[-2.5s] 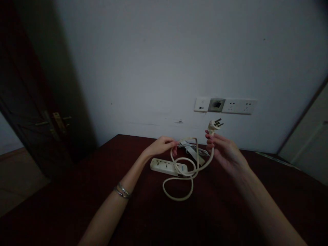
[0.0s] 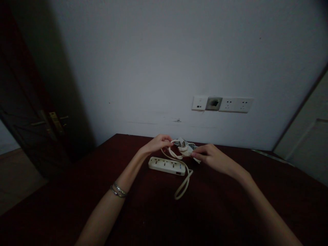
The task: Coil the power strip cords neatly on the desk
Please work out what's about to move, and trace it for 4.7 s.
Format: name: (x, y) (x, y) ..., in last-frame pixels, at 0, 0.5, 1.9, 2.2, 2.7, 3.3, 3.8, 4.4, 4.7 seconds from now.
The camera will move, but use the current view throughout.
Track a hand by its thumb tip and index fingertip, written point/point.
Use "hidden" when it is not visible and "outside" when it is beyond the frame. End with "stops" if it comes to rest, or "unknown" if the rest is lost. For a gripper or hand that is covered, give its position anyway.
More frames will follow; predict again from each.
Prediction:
cream power strip with thick cord and plug: (168, 166) (168, 166) (169, 167) (170, 167) (170, 167) (171, 168) (171, 168) (173, 172) (172, 172)
left hand: (174, 145)/(173, 146) (179, 150)/(178, 150) (187, 145)/(188, 154) (188, 143)/(186, 150) (187, 142)/(187, 147) (189, 147)/(190, 153) (189, 149)/(191, 155) (193, 156)/(192, 164) (195, 159)/(194, 168)
right hand: (191, 154)/(196, 165) (189, 156)/(193, 164) (190, 146)/(191, 149) (188, 150)/(186, 150) (192, 140)/(191, 148) (186, 144)/(182, 146) (193, 138)/(193, 142) (197, 137)/(197, 140) (200, 137)/(200, 139)

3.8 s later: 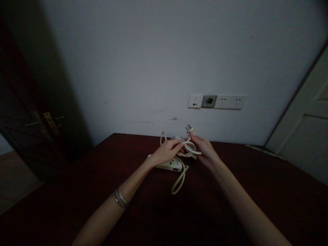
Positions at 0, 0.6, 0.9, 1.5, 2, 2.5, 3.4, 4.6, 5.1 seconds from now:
cream power strip with thick cord and plug: (168, 164) (169, 168) (169, 167) (162, 161) (167, 165) stops
left hand: (185, 145)/(187, 151) (188, 151)/(187, 159) (191, 154)/(189, 163) (201, 173)/(198, 174) (185, 145)/(185, 149) (175, 136)/(183, 146) (168, 142)/(162, 152) unknown
right hand: (188, 134)/(188, 138) (193, 134)/(193, 136) (195, 133)/(195, 135) (209, 133)/(209, 133) (228, 132)/(228, 129) (235, 126)/(233, 122) (271, 136)/(273, 132) (254, 131)/(254, 128) (255, 131)/(254, 130)

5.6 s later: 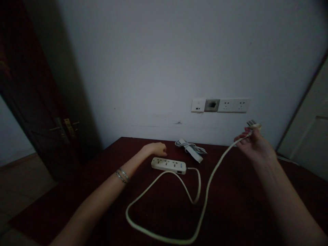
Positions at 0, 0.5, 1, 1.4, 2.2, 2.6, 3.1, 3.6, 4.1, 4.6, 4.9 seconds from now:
cream power strip with thick cord and plug: (169, 165) (169, 165) (169, 165) (168, 161) (170, 163) (166, 159) (167, 162) (164, 158) (163, 158) (160, 159) (163, 158)
left hand: (165, 157)/(164, 157) (164, 159)/(164, 156) (160, 170)/(165, 164) (159, 166)/(163, 158) (194, 160)/(200, 150) (211, 179)/(212, 184) (186, 146)/(191, 150) (157, 121)/(164, 124) (161, 121)/(166, 125) (199, 157)/(203, 153) (196, 184)/(203, 175)
right hand: (254, 130)/(249, 130) (249, 125)/(241, 123) (241, 128)/(231, 128) (238, 130)/(228, 131) (224, 125)/(217, 127) (253, 124)/(255, 119) (246, 131)/(240, 127) (194, 145)/(190, 156) (196, 136)/(190, 150) (233, 123)/(229, 123) (231, 124)/(230, 122)

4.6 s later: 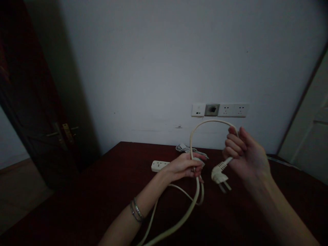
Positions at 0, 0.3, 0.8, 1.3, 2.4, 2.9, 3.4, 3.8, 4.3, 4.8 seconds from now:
left hand: (205, 165)/(207, 161) (202, 193)/(209, 184) (198, 186)/(201, 183) (183, 151)/(183, 155) (180, 153)/(180, 147) (178, 146)/(180, 151) (186, 154)/(188, 158) (183, 149)/(183, 156) (181, 142)/(180, 151) (174, 146)/(176, 151)
right hand: (238, 130)/(234, 130) (235, 131)/(234, 129) (197, 153)/(190, 150) (198, 152)/(188, 158) (197, 148)/(192, 158) (196, 151)/(189, 153) (192, 151)/(191, 164) (199, 152)/(193, 159) (197, 142)/(195, 150) (228, 135)/(230, 136)

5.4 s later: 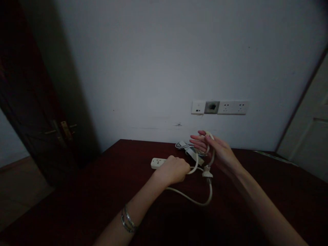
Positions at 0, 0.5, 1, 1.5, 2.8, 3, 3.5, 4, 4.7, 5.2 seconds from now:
cream power strip with thick cord and plug: (162, 163) (176, 169) (170, 166) (173, 168) (173, 168) (171, 166) (164, 164) (163, 163) (173, 173) (166, 170)
left hand: (184, 172)/(184, 177) (195, 165)/(186, 156) (187, 153)/(185, 157) (181, 136)/(184, 149) (182, 138)/(186, 152) (180, 141)/(186, 152) (189, 167)/(189, 165) (181, 172)/(183, 173) (191, 163)/(184, 151) (180, 159)/(183, 153)
right hand: (203, 136)/(199, 134) (192, 150)/(186, 158) (194, 154)/(190, 164) (200, 146)/(195, 150) (196, 138)/(200, 151) (203, 135)/(206, 148) (235, 131)/(239, 131) (216, 133)/(219, 134) (190, 157)/(187, 160) (185, 159)/(185, 163)

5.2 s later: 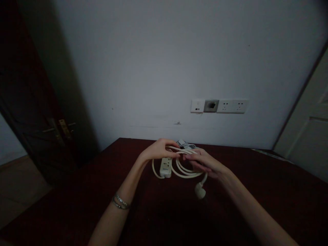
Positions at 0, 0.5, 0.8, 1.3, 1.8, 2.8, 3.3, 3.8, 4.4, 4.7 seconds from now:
left hand: (180, 157)/(182, 151) (183, 156)/(184, 157) (183, 150)/(183, 151) (179, 140)/(182, 151) (179, 138)/(179, 151) (177, 136)/(175, 151) (177, 138)/(183, 149) (184, 153)/(186, 149) (182, 144)/(182, 142) (181, 143)/(181, 142)
right hand: (185, 157)/(185, 161) (188, 152)/(186, 154) (191, 147)/(188, 151) (194, 144)/(190, 150) (196, 137)/(195, 153) (189, 142)/(188, 151) (192, 140)/(192, 150) (195, 141)/(196, 150) (184, 146)/(184, 149) (184, 149)/(184, 158)

